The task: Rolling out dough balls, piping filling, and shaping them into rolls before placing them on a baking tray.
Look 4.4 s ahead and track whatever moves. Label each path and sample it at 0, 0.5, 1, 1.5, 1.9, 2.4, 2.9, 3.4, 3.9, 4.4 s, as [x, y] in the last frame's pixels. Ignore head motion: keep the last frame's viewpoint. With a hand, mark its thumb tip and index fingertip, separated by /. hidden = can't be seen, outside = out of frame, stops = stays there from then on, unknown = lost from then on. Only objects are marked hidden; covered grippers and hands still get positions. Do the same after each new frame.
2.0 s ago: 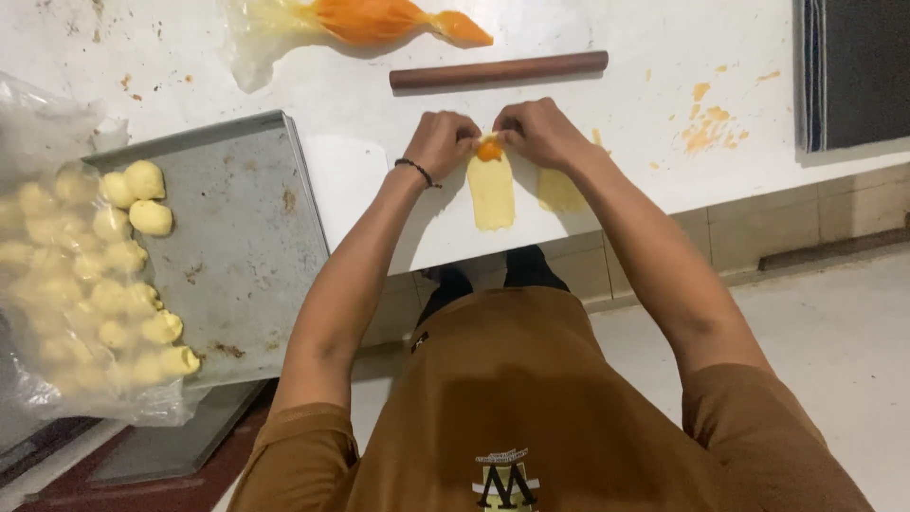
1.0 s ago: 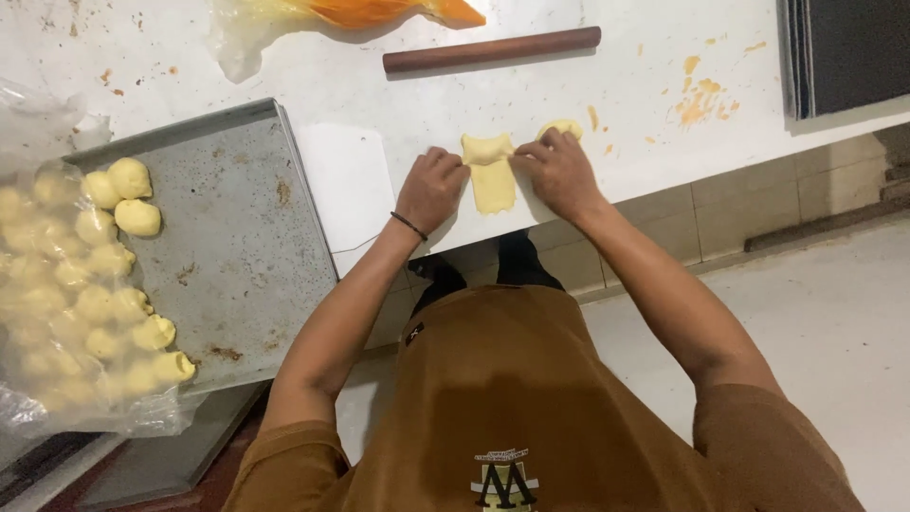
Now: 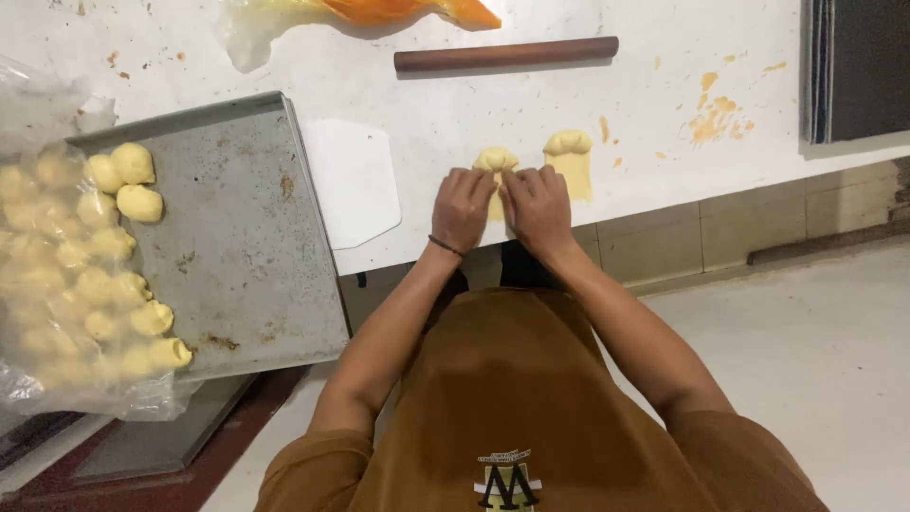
white plastic dough scraper: [353, 182] [353, 182] [353, 182] [353, 182] [353, 182] [407, 185] [413, 207] [483, 205] [487, 187] [491, 196]
left hand: [492, 182]/[491, 179] [485, 182]/[477, 157] [480, 158]/[474, 158] [487, 247]/[485, 204] [486, 259]/[483, 220] [444, 233]/[410, 184] [411, 234]/[394, 194] [493, 233]/[481, 222] [497, 213]/[490, 213] [506, 224]/[494, 219]
right hand: [502, 187]/[505, 177] [510, 172]/[512, 150] [508, 152]/[511, 149] [517, 238]/[514, 203] [512, 248]/[516, 212] [516, 310]/[516, 294] [542, 274]/[537, 272] [495, 302]/[487, 220] [500, 270]/[489, 212] [508, 278]/[497, 238]

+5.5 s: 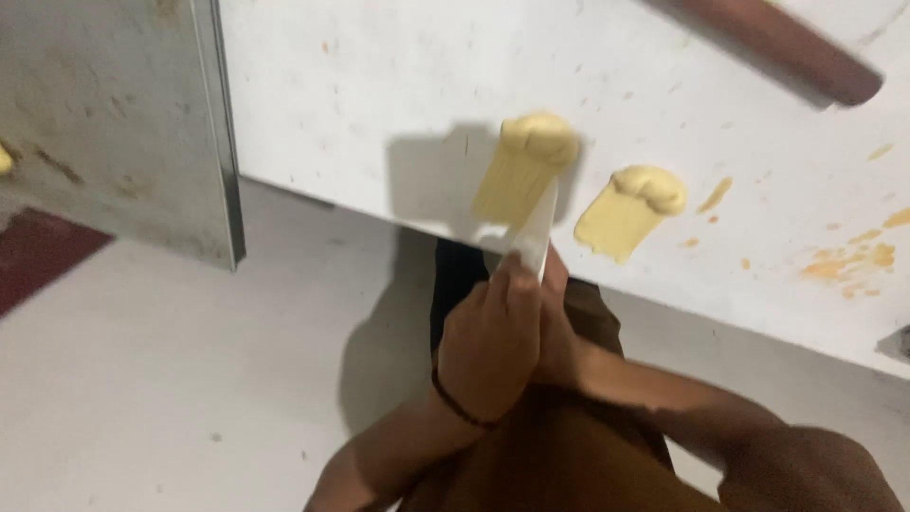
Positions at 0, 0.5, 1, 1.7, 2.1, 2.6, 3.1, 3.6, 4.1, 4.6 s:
filled yellow dough piece: [630, 210] [630, 210] [630, 210] [630, 210] [630, 210] [630, 210] [634, 194] [643, 201] [649, 208] [631, 212]
white plastic dough scraper: [535, 236] [559, 278] [595, 272] [617, 284] [600, 302] [345, 38] [336, 0] stops
left hand: [538, 295]/[527, 279] [555, 329]/[551, 317] [607, 312]/[593, 311] [626, 332]/[617, 308] [600, 352]/[598, 347] [380, 118]/[405, 70] [631, 187]/[625, 159] [629, 173]/[627, 176] [659, 168]/[660, 178] [609, 175]/[617, 177]
right hand: [528, 296]/[520, 263] [520, 341]/[535, 320] [549, 332]/[554, 310] [571, 327]/[579, 318] [552, 387]/[558, 355] [689, 256]/[690, 238] [660, 204]/[681, 180] [651, 216]/[677, 209] [683, 181]/[700, 189] [662, 226]/[674, 212]

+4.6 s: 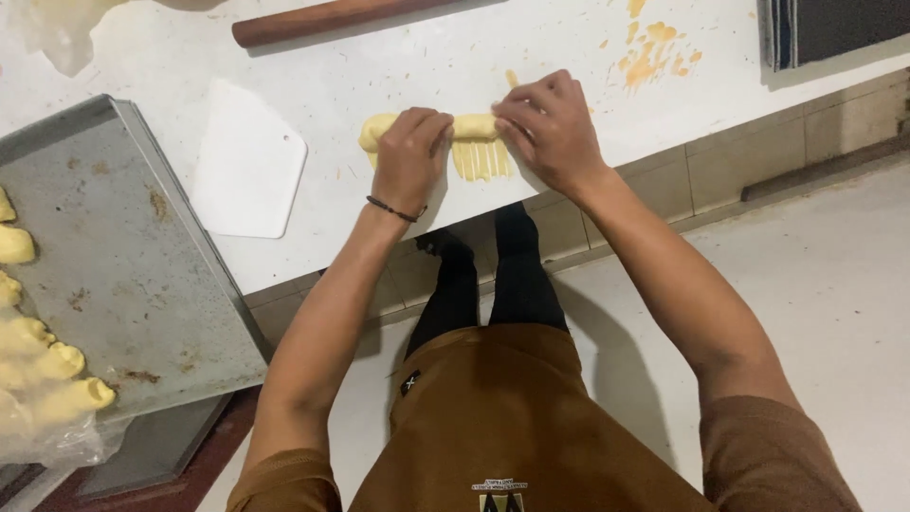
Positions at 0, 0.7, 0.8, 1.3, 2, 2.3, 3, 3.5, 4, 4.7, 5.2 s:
filled yellow dough piece: [374, 139] [374, 139] [374, 139] [374, 139] [374, 139] [374, 139] [374, 139] [374, 139] [374, 139] [374, 139] [395, 150]
filled yellow dough piece: [478, 135] [486, 166] [485, 166] [486, 184] [524, 174] outside outside outside outside stops
left hand: [446, 127]/[452, 124] [459, 177]/[450, 167] [460, 164]/[456, 163] [465, 196]/[460, 177] [507, 194]/[507, 160] outside outside outside outside [350, 166]/[341, 143] [371, 129]/[374, 125]
right hand: [496, 124]/[497, 112] [507, 170]/[523, 156] [507, 159]/[518, 154] [502, 200]/[507, 160] [547, 186]/[521, 112] outside outside outside outside [399, 131]/[394, 106] [393, 127]/[400, 121]

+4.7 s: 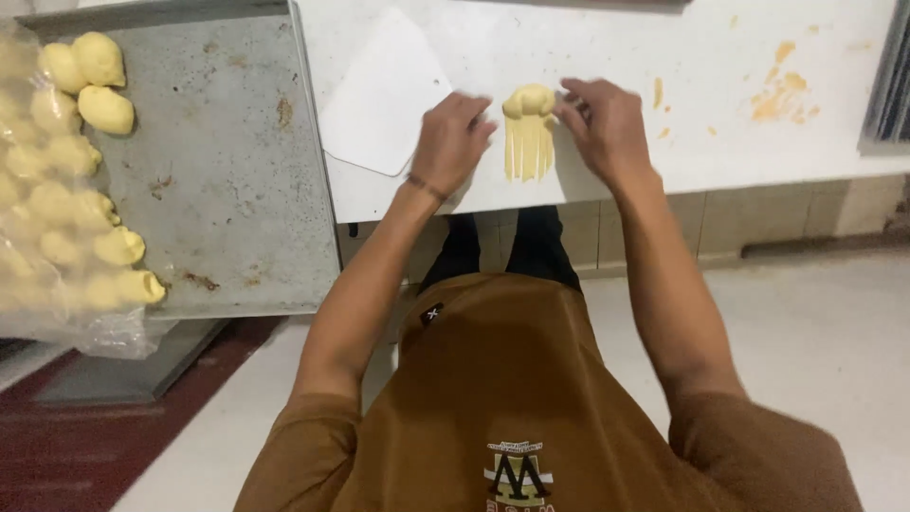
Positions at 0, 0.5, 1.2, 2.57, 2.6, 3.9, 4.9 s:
filled yellow dough piece: [529, 128] [532, 124] [538, 136] [531, 179] [531, 178] outside outside
left hand: [493, 127]/[491, 104] [518, 99]/[522, 96] [517, 137]/[523, 135] [517, 187]/[508, 168] [517, 188]/[509, 169] outside outside
right hand: [559, 107]/[561, 83] [537, 103]/[547, 99] [567, 134]/[560, 130] [549, 195]/[553, 167] [549, 194]/[551, 168] outside outside

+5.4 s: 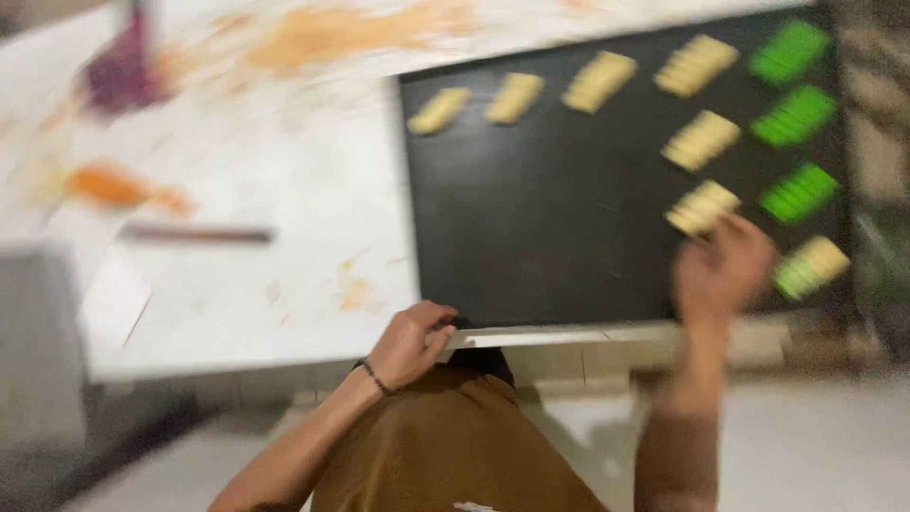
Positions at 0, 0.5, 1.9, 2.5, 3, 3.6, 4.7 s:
yellow dough ball: hidden hidden [33, 376] [221, 291] [186, 317] [142, 350] [157, 305]
left hand: [455, 323]/[459, 309] [188, 342]/[196, 329] [91, 392]/[78, 351] [211, 306]/[194, 289] [185, 314]/[176, 306] [184, 339]/[185, 321] [186, 335]/[163, 288]

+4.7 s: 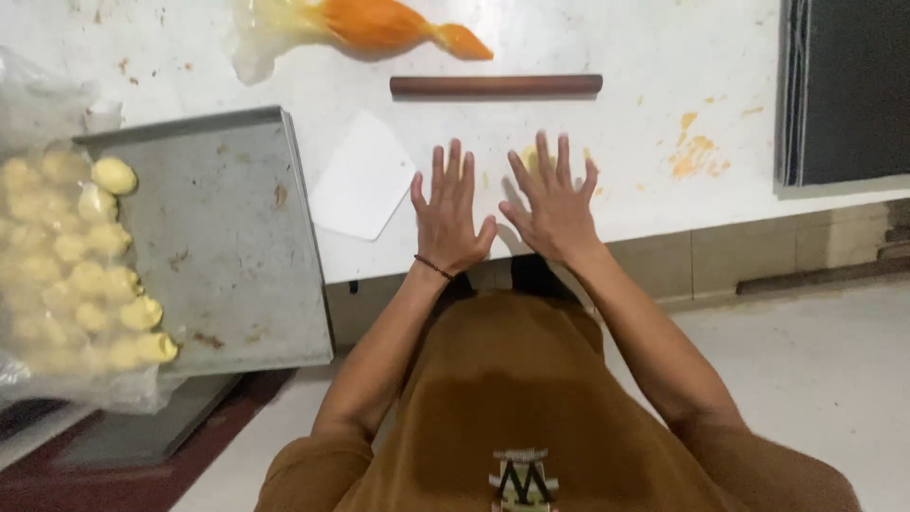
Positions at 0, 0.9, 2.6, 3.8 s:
wooden rolling pin: [496, 85] [496, 85] hidden [496, 167]
yellow dough ball: [536, 161] [533, 161] [502, 89] [502, 89]
left hand: [496, 219]/[474, 157] [445, 186]/[411, 141] unknown

